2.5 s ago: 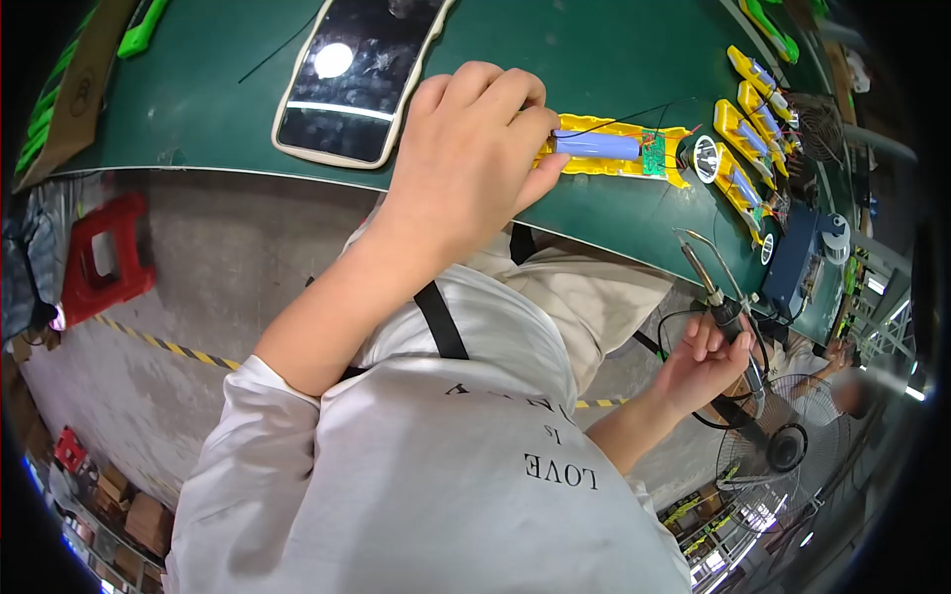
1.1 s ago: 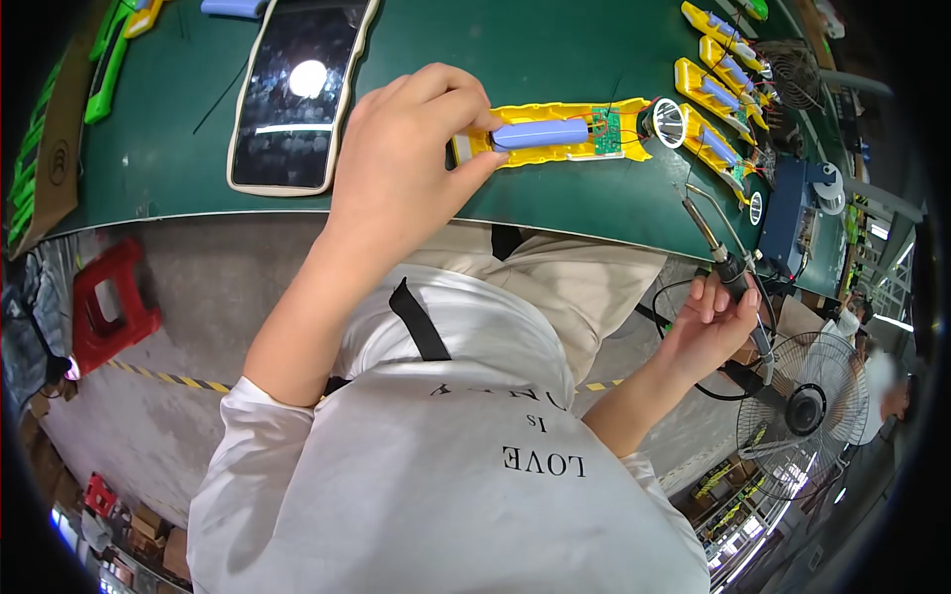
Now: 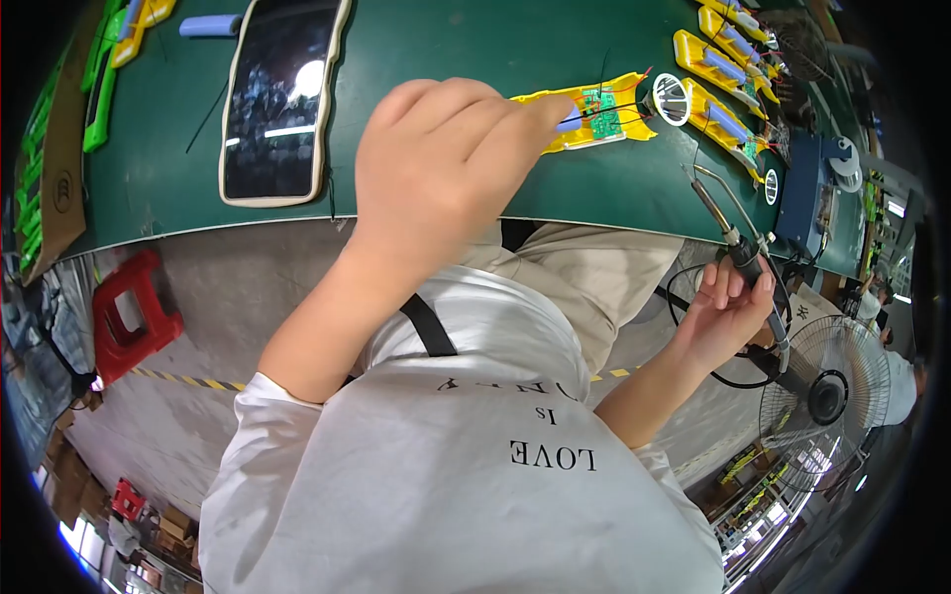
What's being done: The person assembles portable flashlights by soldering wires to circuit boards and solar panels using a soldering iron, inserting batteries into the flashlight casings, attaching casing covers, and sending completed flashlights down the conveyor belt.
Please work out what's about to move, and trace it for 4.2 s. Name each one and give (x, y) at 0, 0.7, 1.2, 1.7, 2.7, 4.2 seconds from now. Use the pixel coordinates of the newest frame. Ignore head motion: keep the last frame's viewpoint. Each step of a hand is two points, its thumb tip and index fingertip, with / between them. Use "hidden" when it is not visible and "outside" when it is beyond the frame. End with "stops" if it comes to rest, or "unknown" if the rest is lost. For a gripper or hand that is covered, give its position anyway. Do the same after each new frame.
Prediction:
soldering iron: (743, 257) (739, 200) (729, 187) (760, 202) (759, 238) (755, 220)
blue cylindrical battery: (562, 119) (568, 105) (560, 107) (550, 110) (543, 106) (550, 122)
short black wire with metal tab: hidden hidden hidden (560, 105) (545, 58) (572, 144)
left hand: (533, 135)/(549, 118) (567, 129)/(577, 119) unknown
right hand: (772, 281)/(755, 251) (766, 207)/(758, 193) (745, 196)/(744, 183) (788, 216)/(774, 197) (784, 252)/(768, 233) (787, 240)/(763, 210)

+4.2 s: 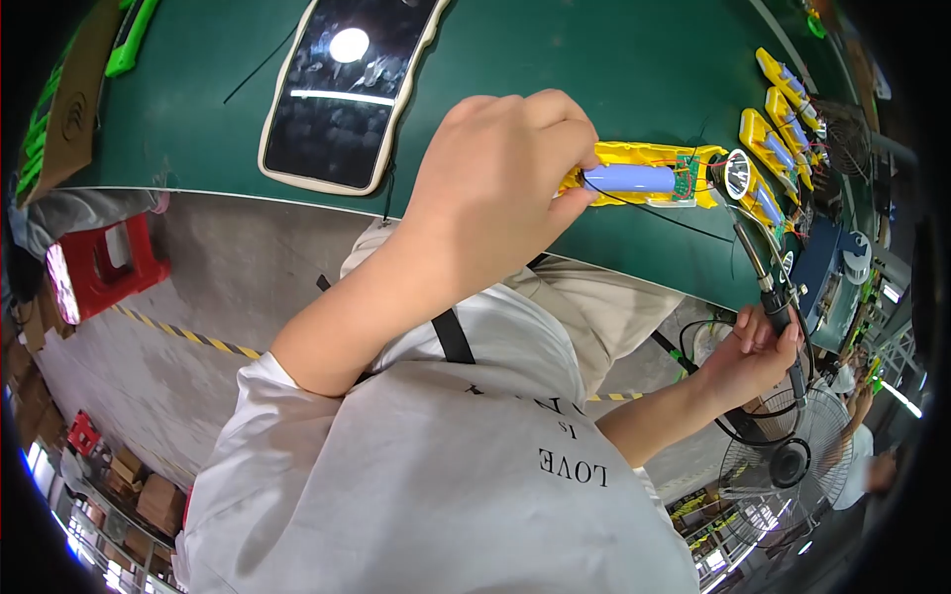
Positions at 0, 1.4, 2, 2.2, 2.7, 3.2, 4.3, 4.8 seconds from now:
soldering iron: (774, 307) (779, 302) (814, 314) (823, 325) (835, 356) (849, 260) hidden hidden
yellow flashlight casing with circuit board: (648, 175) (642, 171) (637, 174) (637, 174) (647, 172) (651, 173) (626, 170) (631, 169)
short black wire with metal tab: (654, 212) (619, 85) (637, 89) (629, 86) (629, 94) (630, 96) (633, 111) (604, 246)
left hand: (568, 184)/(573, 161) (568, 146)/(562, 139) (570, 210)/(600, 111) (584, 219)/(610, 123) (590, 209)/(611, 128) (582, 211)/(613, 125) (574, 203)/(576, 138) (569, 208)/(574, 138)
right hand: (797, 332)/(783, 300) (799, 321)/(785, 292) (823, 337)/(825, 317) (836, 344)/(835, 335) (847, 368)/(844, 364) (861, 270)/(857, 268) (658, 200)/(653, 165) (656, 200)/(669, 171)

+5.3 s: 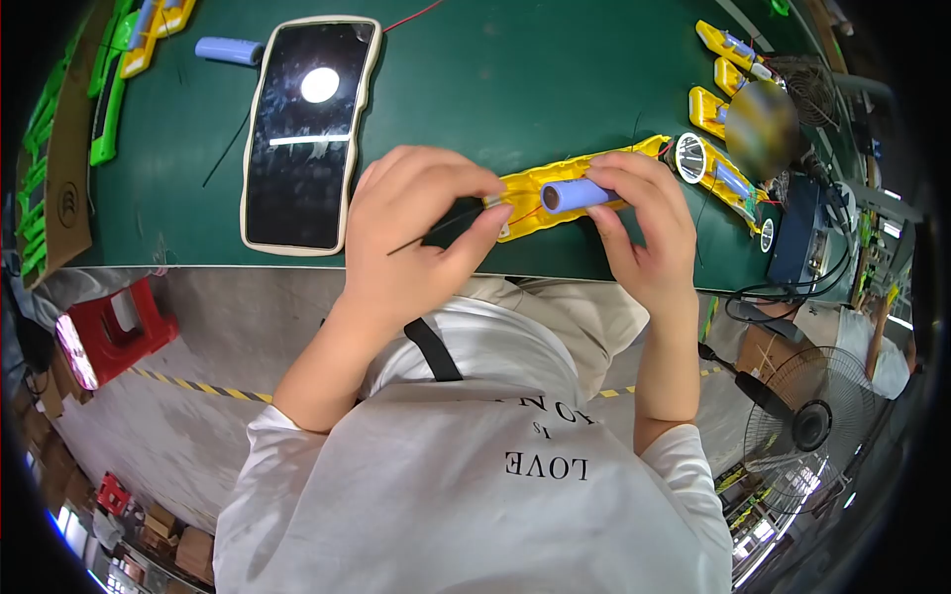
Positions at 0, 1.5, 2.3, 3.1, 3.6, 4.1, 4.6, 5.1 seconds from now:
soldering iron: hidden (857, 203) (840, 201) (833, 199) (786, 293) (744, 257) (739, 248) (740, 249)
yellow flashlight casing with circuit board: (576, 181) (618, 182) (656, 184) stops
blue cylindrical battery: (580, 193) (721, 164) (603, 145) (581, 132) (581, 131) (589, 136) stops
short black wire with metal tab: (438, 227) (615, 79) stops
left hand: (483, 204)/(484, 188) (611, 214)/(628, 175) (603, 157)/(601, 119) (581, 143)/(578, 111) (584, 143)/(579, 113) (593, 141)/(585, 112) stops
right hand: (595, 206)/(603, 176) (724, 181)/(726, 161) (831, 205)/(825, 208) (841, 211)/(834, 210) (811, 327)/(805, 308) (763, 287)/(759, 271) (758, 276)/(753, 261) (753, 278)/(750, 263)

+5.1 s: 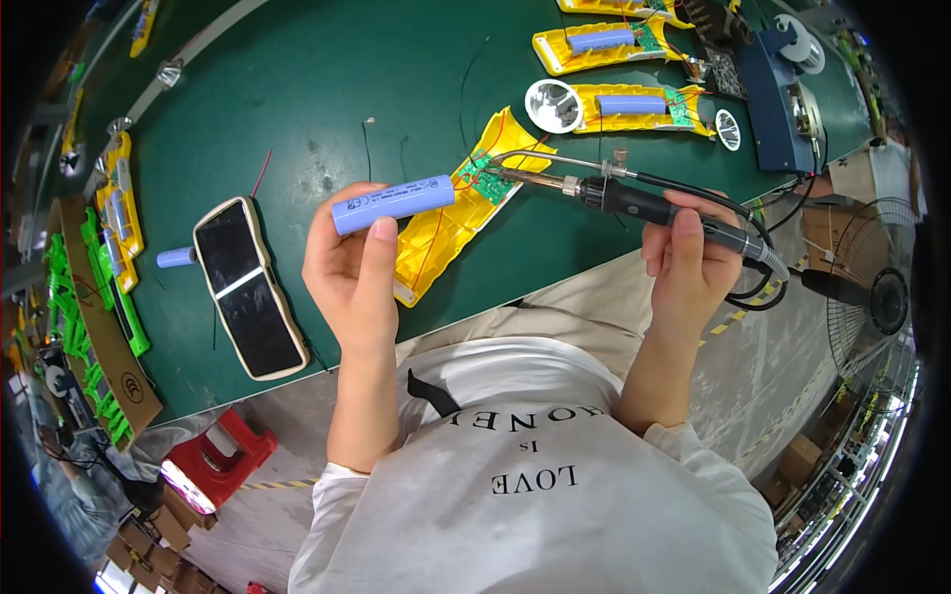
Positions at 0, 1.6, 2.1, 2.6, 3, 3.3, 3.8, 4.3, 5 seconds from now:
soldering iron: (626, 199) (622, 195) (624, 195) (623, 197) (620, 196) (622, 195) (676, 211) (716, 188) (668, 181)
right hand: (679, 214)/(669, 197) (678, 209)/(670, 192) (684, 210)/(672, 195) (682, 209)/(671, 195) (678, 212)/(668, 195) (676, 209)/(666, 193) (752, 237)/(717, 191) (749, 210)/(742, 181) (676, 200)/(686, 178)

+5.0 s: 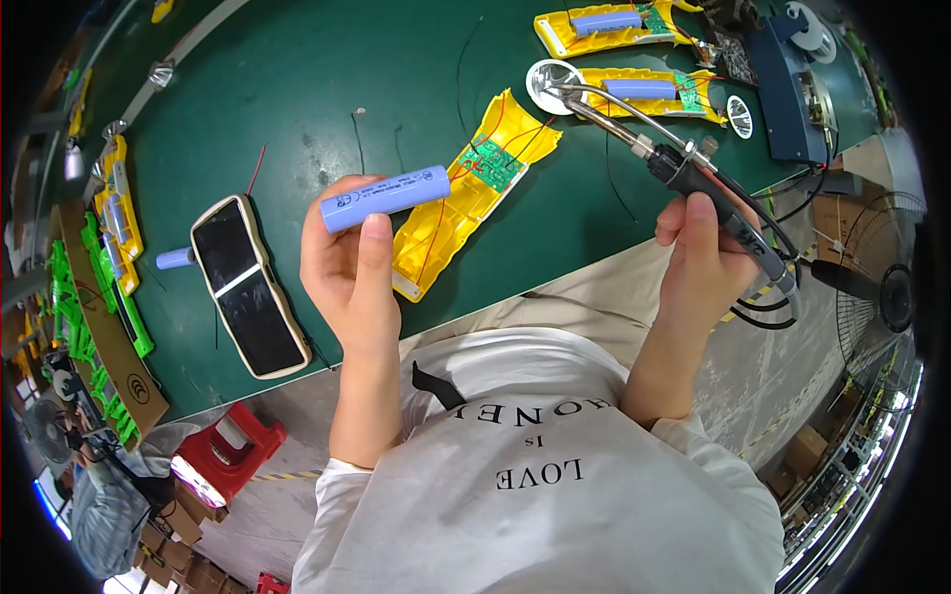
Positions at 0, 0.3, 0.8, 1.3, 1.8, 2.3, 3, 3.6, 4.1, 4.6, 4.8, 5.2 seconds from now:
soldering iron: (681, 174) (693, 169) (804, 172) (791, 102) (779, 85) (786, 90) (803, 156) (652, 191) (630, 189) (630, 190) (629, 191) (646, 191)
right hand: (689, 193)/(699, 169) (706, 190)/(709, 166) (806, 190)/(794, 172) (787, 99)/(788, 94) (775, 83)/(777, 78) (779, 90)/(781, 87) (817, 167)/(808, 154) (668, 196)/(668, 174) (652, 193)/(643, 171) (640, 196)/(642, 175) (640, 198)/(644, 176) (661, 195)/(662, 172)

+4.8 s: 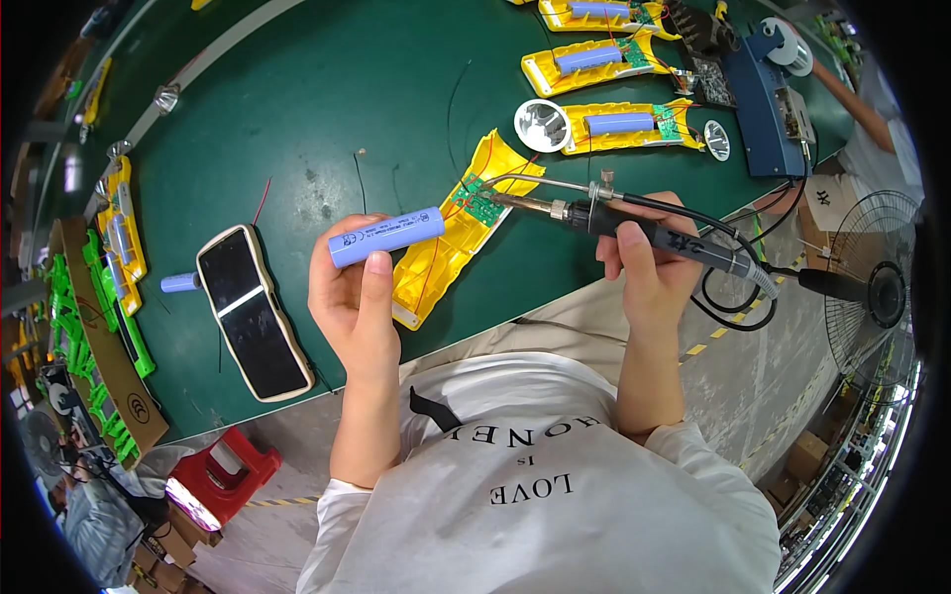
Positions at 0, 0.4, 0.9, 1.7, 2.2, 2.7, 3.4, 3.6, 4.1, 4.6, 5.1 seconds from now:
soldering iron: (608, 220) (623, 219) (683, 220) (725, 254) (705, 242) (708, 243) (724, 242) (712, 228) (740, 263) (759, 278) (782, 295)
yellow flashlight casing with circuit board: (459, 229) (459, 229) (459, 229) (459, 229) (459, 229) (459, 229) (459, 229) (459, 229) (459, 229) (319, 177) (361, 159)
blue cylindrical battery: (386, 236) (377, 235) (332, 203) (372, 167) (167, 323) (139, 315) (151, 322) stops
left hand: (378, 251)/(366, 223) (364, 254)/(360, 224) (329, 228)/(305, 209) (347, 204)/(331, 193) (149, 357)/(130, 343) (161, 351)/(143, 332) (204, 391)/(205, 392) (205, 389)/(208, 389) (287, 374)/(266, 365) (326, 238)/(269, 199) (646, 161)/(663, 99)
right hand: (617, 226)/(621, 206) (637, 222)/(638, 201) (709, 229)/(698, 206) (750, 267)/(737, 243) (734, 259)/(718, 232) (734, 258)/(718, 234) (754, 260)/(736, 246) (735, 245)/(722, 222) (756, 279)/(747, 255) (775, 295)/(768, 270) (790, 308)/(787, 290)

